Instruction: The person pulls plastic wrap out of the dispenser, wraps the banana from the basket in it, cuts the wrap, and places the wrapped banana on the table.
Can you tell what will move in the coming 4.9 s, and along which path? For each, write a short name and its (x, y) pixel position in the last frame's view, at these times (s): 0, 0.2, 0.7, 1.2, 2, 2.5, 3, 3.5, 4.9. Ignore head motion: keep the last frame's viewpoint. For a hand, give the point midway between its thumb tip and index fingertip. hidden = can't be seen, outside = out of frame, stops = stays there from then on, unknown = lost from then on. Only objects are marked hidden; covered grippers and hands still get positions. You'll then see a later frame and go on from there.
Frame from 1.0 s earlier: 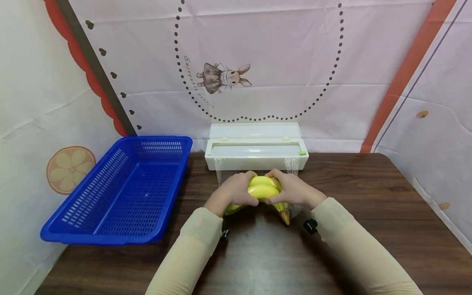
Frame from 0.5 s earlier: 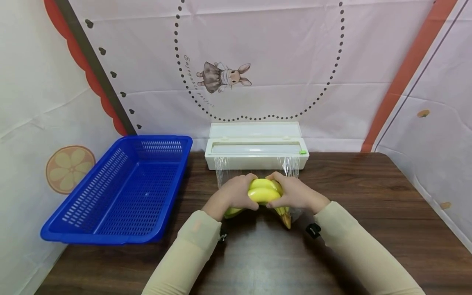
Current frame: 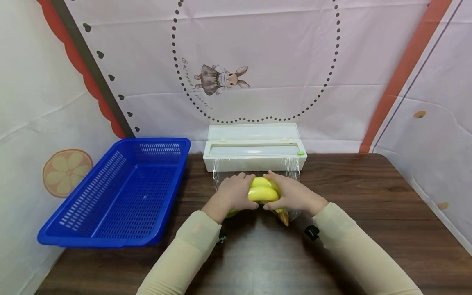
clear plastic wrap sheet: (257, 170) (257, 169) (259, 169) (259, 169) (237, 174) stops
left hand: (254, 191) (254, 189) (256, 188) (262, 187) (275, 181) (278, 177) (284, 171) (290, 167) (297, 159)
right hand: (261, 191) (261, 190) (263, 187) (273, 186) (297, 184) (307, 185) (309, 181) (307, 175) (301, 159)

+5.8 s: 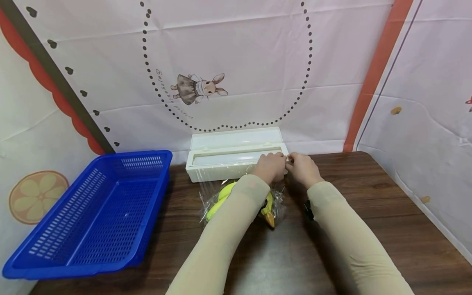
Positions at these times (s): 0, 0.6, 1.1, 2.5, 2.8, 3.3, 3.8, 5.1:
left hand: (281, 165) (279, 168) (276, 168) (269, 169) (267, 170) (264, 171) (263, 173) (260, 172)

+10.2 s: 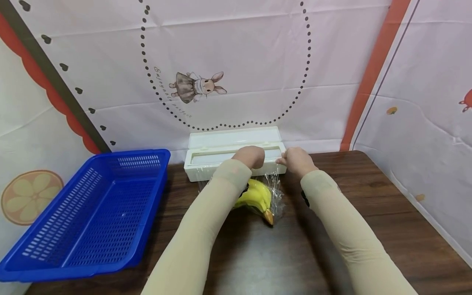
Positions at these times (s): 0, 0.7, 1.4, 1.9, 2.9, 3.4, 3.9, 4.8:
left hand: (253, 165) (249, 164) (247, 162) (244, 162) (239, 165) (236, 165) stops

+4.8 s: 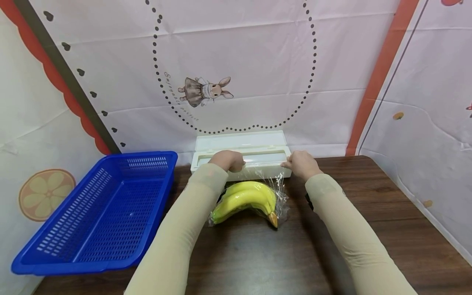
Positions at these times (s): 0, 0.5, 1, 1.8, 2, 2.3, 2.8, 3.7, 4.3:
left hand: (239, 165) (238, 165) (235, 167) (228, 167) (228, 166) (225, 166) (223, 167) (220, 167) (216, 167)

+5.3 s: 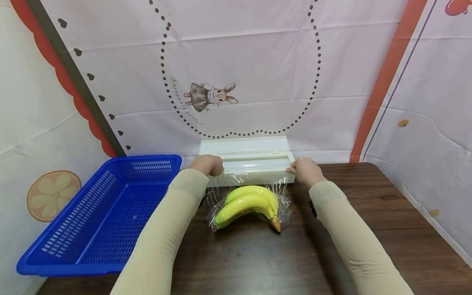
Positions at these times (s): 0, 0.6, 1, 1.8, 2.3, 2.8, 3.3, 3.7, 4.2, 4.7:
left hand: (216, 173) (214, 173) (212, 173) (206, 173) (203, 171) (200, 171) (199, 172) (194, 171) stops

